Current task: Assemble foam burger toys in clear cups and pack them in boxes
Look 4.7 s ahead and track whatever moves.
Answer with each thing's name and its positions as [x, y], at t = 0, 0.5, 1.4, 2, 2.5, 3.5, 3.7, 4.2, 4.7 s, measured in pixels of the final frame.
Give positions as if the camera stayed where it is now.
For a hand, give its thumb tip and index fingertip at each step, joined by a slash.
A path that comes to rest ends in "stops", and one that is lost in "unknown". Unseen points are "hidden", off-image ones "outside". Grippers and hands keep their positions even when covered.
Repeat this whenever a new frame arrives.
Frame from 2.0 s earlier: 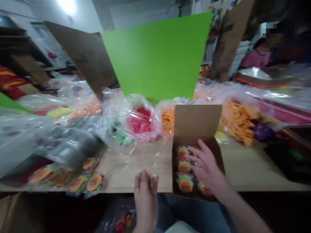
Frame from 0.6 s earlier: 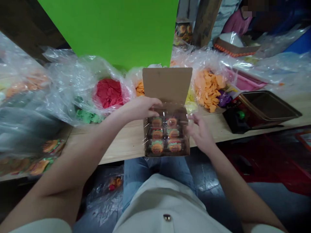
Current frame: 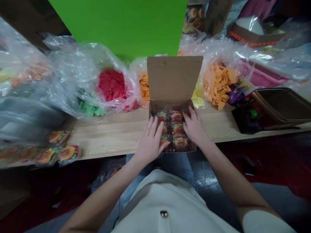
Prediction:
cardboard display box: [173, 110] [179, 112] [175, 113] [166, 109] [166, 108] [134, 110] [132, 109] [132, 107] [131, 104]
left hand: [168, 144]/[165, 126] [168, 136]/[171, 121] [167, 133]/[162, 117] [156, 153]/[162, 143] [154, 150]/[161, 140] [135, 155]/[138, 145] [133, 155]/[138, 145] [127, 151]/[134, 143] [134, 148]/[138, 138]

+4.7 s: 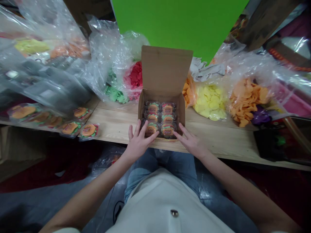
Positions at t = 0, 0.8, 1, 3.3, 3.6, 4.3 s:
foam burger in clear cup: [81, 113] [81, 113] [81, 113] [112, 90] [167, 100] [169, 103]
foam burger in clear cup: [23, 113] [23, 113] [23, 113] hidden [81, 96] [153, 101]
right hand: [183, 140]/[174, 133] [182, 140]/[176, 136] [182, 144]/[178, 139] [110, 98]/[105, 83] [169, 104]/[167, 92] [172, 113]/[171, 103]

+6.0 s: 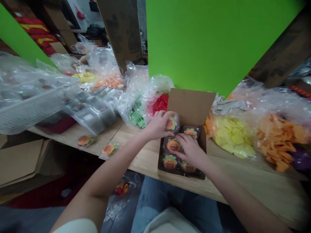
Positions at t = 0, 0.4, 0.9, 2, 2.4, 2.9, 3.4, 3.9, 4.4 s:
foam burger in clear cup: [171, 123] [177, 130] [169, 132] [173, 133] stops
foam burger in clear cup: [86, 141] [86, 141] [87, 137] [205, 126] [193, 148] stops
foam burger in clear cup: [109, 150] [109, 150] [109, 150] [109, 150] [109, 150] [107, 151] [119, 150] [123, 146] [145, 137]
foam burger in clear cup: [121, 156] [121, 156] [121, 156] [121, 156] [120, 157] [119, 158] [190, 167] [195, 169] [195, 168]
left hand: [170, 134]/[172, 116] [168, 127]/[177, 121] [91, 142]/[80, 134] [165, 133]/[168, 126] [160, 125]/[162, 119] [103, 156]/[105, 141] [120, 159]/[118, 141] [128, 151]/[122, 138] [152, 144]/[143, 126]
right hand: [173, 150]/[173, 136] [177, 148]/[174, 138] [176, 141]/[171, 134] [201, 131]/[205, 118] [195, 153]/[195, 138] [115, 165]/[121, 147] [182, 173]/[186, 153] [208, 169]/[203, 154] [172, 130]/[173, 124]

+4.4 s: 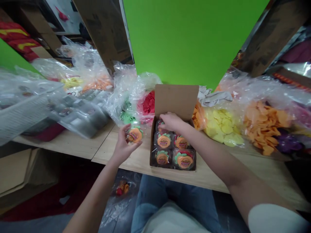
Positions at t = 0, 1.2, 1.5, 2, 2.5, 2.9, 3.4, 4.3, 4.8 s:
foam burger in clear cup: [164, 141] [164, 140] [162, 141] [164, 158] stops
foam burger in clear cup: [163, 127] [164, 140] stops
foam burger in clear cup: [134, 135] [182, 120] [171, 121] [162, 127] [165, 126] stops
foam burger in clear cup: [184, 160] [184, 160] [184, 160] [184, 160] [184, 160] [184, 160] [224, 144] [186, 161] [185, 159]
left hand: [141, 141]/[130, 125] [166, 139]/[166, 126] [163, 148]/[160, 137] [165, 165]/[165, 145] [159, 156]/[156, 138] [158, 169]/[153, 154] [183, 146]/[184, 133] [163, 161]/[162, 145] [160, 128]/[154, 127]
right hand: [161, 125]/[162, 120] [181, 118]/[185, 112] [169, 120]/[170, 112] [162, 137]/[160, 127] [189, 163]/[192, 144] [193, 163]/[197, 149] [220, 150]/[236, 144] [200, 152]/[196, 142] [172, 119]/[169, 118]

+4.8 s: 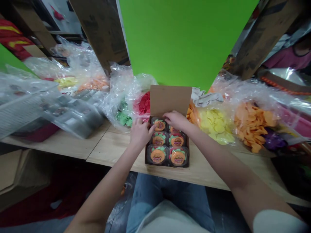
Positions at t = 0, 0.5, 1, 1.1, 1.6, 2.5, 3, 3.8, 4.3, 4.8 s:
left hand: [155, 128]/[149, 127] [163, 127]/[152, 124] [159, 125]/[160, 119] [160, 126]/[160, 120] [149, 159]/[148, 147] [149, 159]/[146, 149] [149, 166]/[150, 163] [147, 162]/[149, 157] [146, 165]/[151, 159] [148, 161]/[149, 159]
right hand: [166, 120]/[164, 119] [164, 122]/[165, 121] [166, 123]/[165, 117] [170, 121]/[168, 116] [191, 154]/[189, 147] [187, 157]/[184, 147] [186, 170]/[190, 160] [186, 165]/[189, 163] [186, 166]/[187, 156] [185, 165]/[188, 153]

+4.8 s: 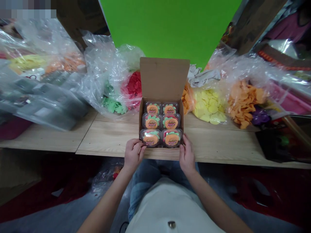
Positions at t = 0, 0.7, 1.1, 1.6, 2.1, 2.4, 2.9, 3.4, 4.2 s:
left hand: [144, 147]/[144, 145] [153, 148]/[146, 130] [152, 143]/[144, 128] [151, 142]/[145, 127] [147, 143]/[146, 128] [147, 143]/[145, 128] [140, 147]/[140, 141] [138, 148]/[144, 144] [148, 136]/[149, 124]
right hand: [181, 147]/[184, 135] [183, 140]/[180, 135] [179, 145]/[179, 134] [179, 145]/[179, 132] [183, 144]/[180, 132] [183, 143]/[180, 132] [181, 150]/[181, 141] [182, 149]/[177, 146] [181, 133]/[181, 127]

